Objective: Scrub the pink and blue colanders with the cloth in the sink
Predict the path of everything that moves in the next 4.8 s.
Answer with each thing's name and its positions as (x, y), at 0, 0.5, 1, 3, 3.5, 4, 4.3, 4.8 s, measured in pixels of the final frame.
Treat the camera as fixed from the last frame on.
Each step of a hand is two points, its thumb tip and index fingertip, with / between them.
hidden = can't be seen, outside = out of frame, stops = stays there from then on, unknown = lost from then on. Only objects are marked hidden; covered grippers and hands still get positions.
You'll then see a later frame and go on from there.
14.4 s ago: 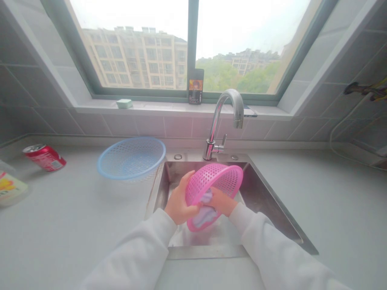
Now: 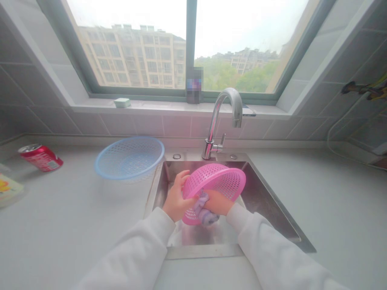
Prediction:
light purple cloth: (205, 212) (205, 212) (205, 212) hidden (215, 194) (205, 206) (208, 201) (220, 189)
left hand: (199, 195)/(190, 172) (200, 197)/(191, 173) (199, 197)/(191, 173) (203, 201)/(196, 175) (202, 204)/(194, 173) (199, 198)/(187, 172) (201, 203)/(195, 175) (205, 209)/(196, 172)

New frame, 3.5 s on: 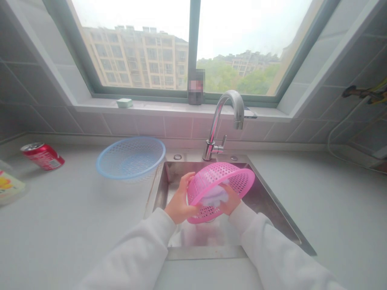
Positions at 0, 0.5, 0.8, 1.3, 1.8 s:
light purple cloth: (215, 195) (205, 207) (208, 202) (221, 191) hidden
right hand: (206, 187)/(203, 192) (200, 198)/(195, 194) (203, 195)/(198, 191) (217, 174)/(210, 184) unknown

